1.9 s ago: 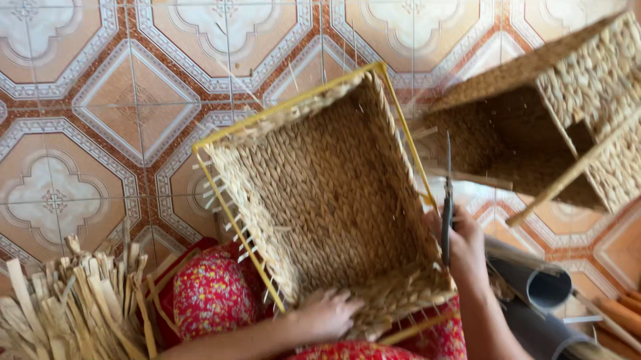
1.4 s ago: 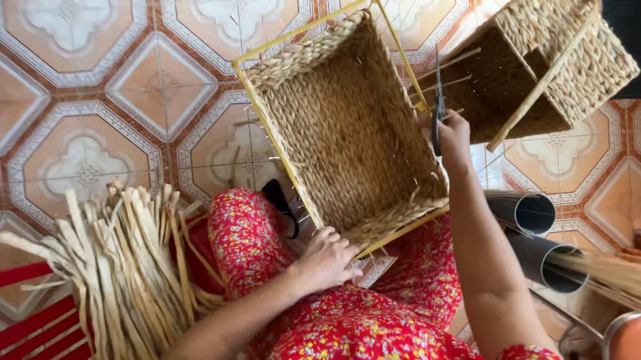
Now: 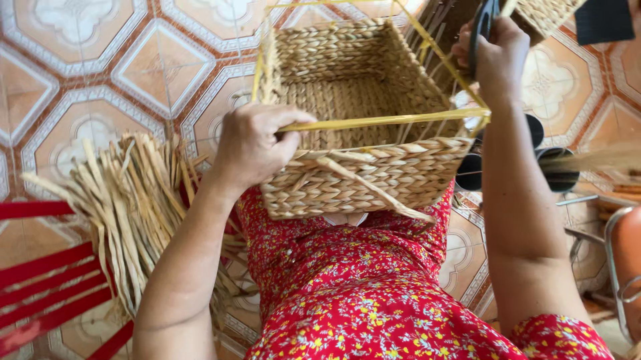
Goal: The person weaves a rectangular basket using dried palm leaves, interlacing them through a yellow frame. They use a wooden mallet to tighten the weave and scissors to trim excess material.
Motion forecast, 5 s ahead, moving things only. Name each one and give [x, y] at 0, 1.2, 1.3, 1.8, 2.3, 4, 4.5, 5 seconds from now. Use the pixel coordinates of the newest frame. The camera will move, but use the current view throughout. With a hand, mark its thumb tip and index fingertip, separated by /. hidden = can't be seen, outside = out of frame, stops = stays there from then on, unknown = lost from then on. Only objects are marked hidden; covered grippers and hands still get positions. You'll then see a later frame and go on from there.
woven basket with yellow frame: [363, 115] [366, 109] [355, 108] [344, 111] [339, 111] [330, 117] [331, 118] [337, 125]
black-handled scissors: [485, 22] [560, 160] [561, 160] [553, 163] stops
long dried palm strip: hidden hidden hidden hidden hidden hidden [455, 205] [444, 196]
short dried palm strip: [373, 190] [373, 190] [373, 190] [365, 190] [343, 175] [363, 183] [363, 183] [372, 188]
left hand: [296, 123]/[310, 124] [303, 159]/[304, 151] [308, 167]/[305, 156] [316, 147]/[308, 146] [320, 144]/[312, 142] outside [348, 210]/[352, 196] [327, 153]/[318, 145]
right hand: [465, 30]/[469, 25] [556, 184]/[566, 179] [574, 171]/[584, 160] [456, 133]/[477, 115] [346, 159]/[350, 157] [444, 157]/[450, 148] [493, 214]/[494, 188] [459, 215]/[464, 198]

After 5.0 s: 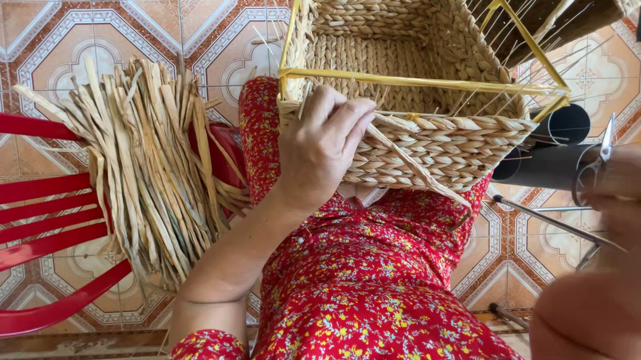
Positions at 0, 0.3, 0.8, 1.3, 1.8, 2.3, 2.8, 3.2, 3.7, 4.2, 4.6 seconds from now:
long dried palm strip: [504, 179] [499, 171] [500, 162] [524, 156] [545, 163] [479, 192] [429, 214] [427, 210] [403, 168] [544, 207] [585, 164]
short dried palm strip: [413, 165] [390, 151] [395, 158] [399, 164] [478, 93] [441, 165] [414, 141] [406, 140] [457, 158] [400, 133] [420, 146]
left hand: [376, 117]/[370, 106] [367, 130]/[367, 123] [355, 134]/[357, 131] [370, 121]/[365, 112] [380, 120]/[375, 111] [385, 122]/[392, 111] [381, 139]/[386, 128] [379, 134]/[376, 120] [384, 135]/[379, 108] [376, 120]/[364, 110] [399, 145]/[402, 121]
right hand: [524, 198]/[536, 180] [397, 127]/[401, 118] [376, 133]/[384, 114] [391, 175]/[414, 157] [402, 159]/[398, 149] [388, 156]/[391, 136] [431, 152]/[447, 145] [427, 150]/[449, 152] [385, 173]/[410, 147] [409, 160]/[409, 141] [427, 145]/[421, 126]

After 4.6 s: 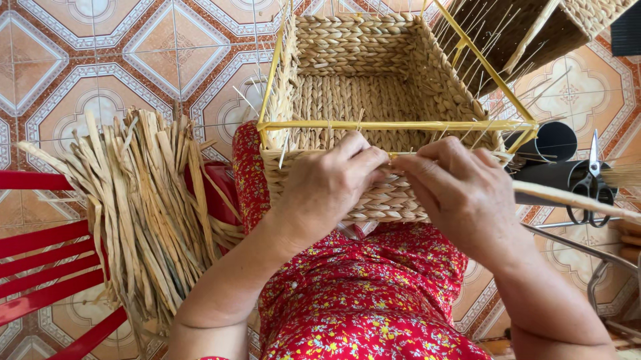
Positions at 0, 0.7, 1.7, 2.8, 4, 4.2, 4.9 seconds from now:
woven basket with yellow frame: [371, 118] [372, 112] [369, 109] [376, 120] [372, 117] [372, 111] [369, 97]
long dried palm strip: [556, 195] [492, 238] [435, 235] [392, 237] [423, 225] [471, 222] [469, 212]
short dried palm strip: [405, 176] [439, 194] [398, 201] hidden hidden [428, 191] [411, 178]
left hand: [383, 179]/[383, 157] [367, 185]/[383, 172] [365, 191]/[381, 176] [364, 196]/[377, 179] [371, 187]/[376, 172] [372, 182]/[378, 171] [364, 180]/[376, 164]
right hand: [409, 178]/[402, 161] [565, 229]/[567, 208] [415, 222]/[420, 191] [387, 194]/[379, 162] [404, 190]/[382, 153] [471, 59]/[460, 47] [369, 155]/[359, 157]

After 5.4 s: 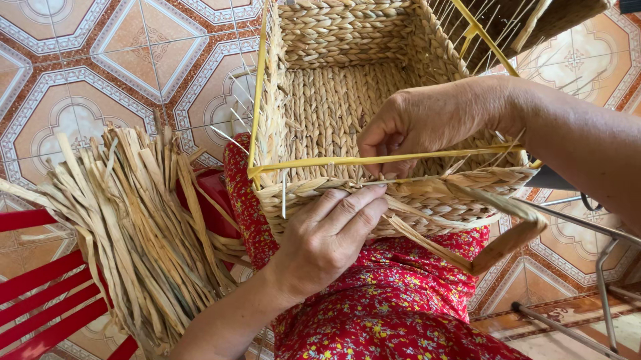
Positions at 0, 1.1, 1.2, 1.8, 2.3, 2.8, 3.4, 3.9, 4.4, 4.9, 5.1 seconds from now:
woven basket with yellow frame: [369, 120] [382, 136] [382, 134] [388, 132] [385, 134] [387, 138] [392, 136] [398, 145] [393, 163] [392, 161] [393, 166]
long dried palm strip: [496, 250] [454, 240] [430, 211] [447, 56] [465, 56] [477, 57] [502, 56] [447, 168] [559, 201] [574, 225] [576, 245]
short dried palm strip: [436, 218] [491, 247] [476, 242] [464, 247] [449, 245] [460, 254] [467, 257] [467, 257] [467, 257] [440, 249] [426, 235]
left hand: [372, 217]/[379, 201] [359, 223]/[369, 211] [360, 226]/[369, 213] [383, 208]/[392, 198] [384, 186]/[392, 170] [406, 175]/[418, 161] [440, 190]/[451, 176] [383, 222]/[381, 195] [492, 303]/[518, 299] [376, 211]/[393, 197] [379, 220]/[401, 203]
right hand: [383, 181]/[380, 180] [371, 153]/[371, 154] [358, 127]/[366, 130] [410, 157]/[386, 150] [437, 162]/[432, 166] [443, 170]/[434, 167] [458, 145]/[424, 149] [637, 17]/[609, 24] [543, 282]/[492, 227] [551, 239]/[525, 214] [421, 249]/[427, 229]

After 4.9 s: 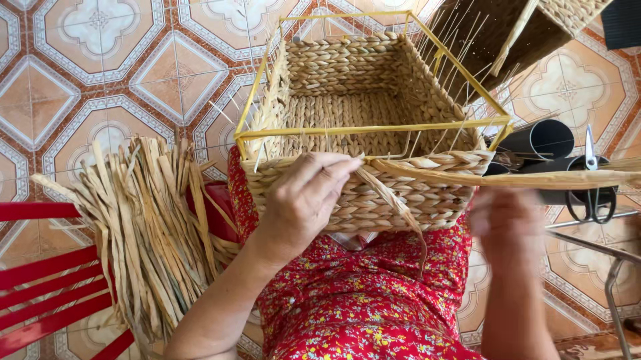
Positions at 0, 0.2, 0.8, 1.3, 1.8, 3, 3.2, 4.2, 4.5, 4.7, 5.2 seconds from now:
woven basket with yellow frame: [359, 130] [357, 131] [360, 126] [359, 126] [358, 124] [360, 125] [360, 123] [358, 121] [359, 120] [358, 119] [365, 117]
long dried palm strip: [511, 180] [509, 193] [487, 239] [423, 183] [431, 190] [535, 174] [464, 171] [541, 153] [502, 132] [450, 178] [461, 178]
short dried palm strip: [399, 205] [393, 204] [519, 185] [475, 172] [437, 161] [446, 224] [455, 196] [434, 162] [434, 166] [504, 152] [477, 154]
left hand: [348, 179]/[358, 161] [349, 183]/[363, 162] [372, 167]/[380, 151] [387, 167]/[400, 153] [392, 168]/[402, 156] [406, 159]/[412, 151] [409, 162]/[423, 149] [422, 149]/[420, 142] [419, 143]/[414, 144] [425, 143]/[430, 139] [416, 152]/[420, 131]
right hand: [516, 220]/[493, 199] [398, 230]/[404, 212] [406, 164]/[402, 144] [429, 181]/[442, 157] [444, 176]/[456, 165] [428, 192]/[431, 181] [456, 186]/[474, 156] [438, 164]/[442, 149] [435, 164]/[437, 156] [460, 171]/[476, 148] [473, 179]/[499, 159]

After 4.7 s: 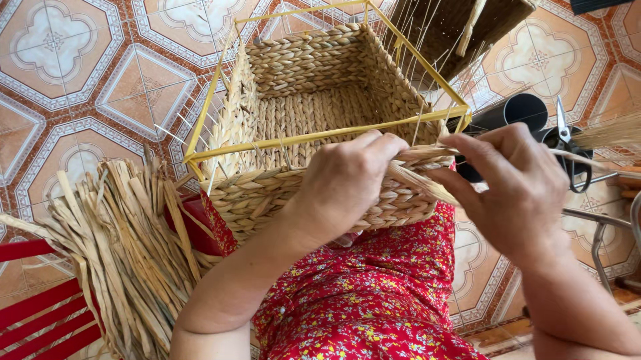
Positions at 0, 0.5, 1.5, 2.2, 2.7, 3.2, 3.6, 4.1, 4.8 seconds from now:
woven basket with yellow frame: [319, 132] [321, 133] [327, 133] [329, 130] [323, 133] [324, 131] [330, 127] [334, 125] [325, 130]
long dried palm strip: [421, 182] [428, 186] [535, 122] [476, 150] [494, 153] [518, 144] [479, 179] [465, 172] [454, 67]
short dried palm strip: [471, 152] [443, 157] [429, 186] [468, 188] [452, 160] [458, 153] [462, 147] [509, 147] hidden
left hand: [391, 149]/[396, 144] [380, 162]/[380, 141] [408, 143]/[403, 139] [400, 153]/[398, 134] [435, 158]/[428, 145] [426, 141]/[420, 135] [439, 148]/[449, 138] [433, 168]/[436, 127] [450, 165]/[440, 146]
right hand: [431, 173]/[444, 148] [446, 178]/[470, 155] [422, 164]/[424, 156] [470, 161]/[494, 150] [464, 171]/[477, 162] [430, 165]/[434, 155] [466, 150]/[476, 139] [469, 190]/[484, 175] [455, 148]/[449, 138]

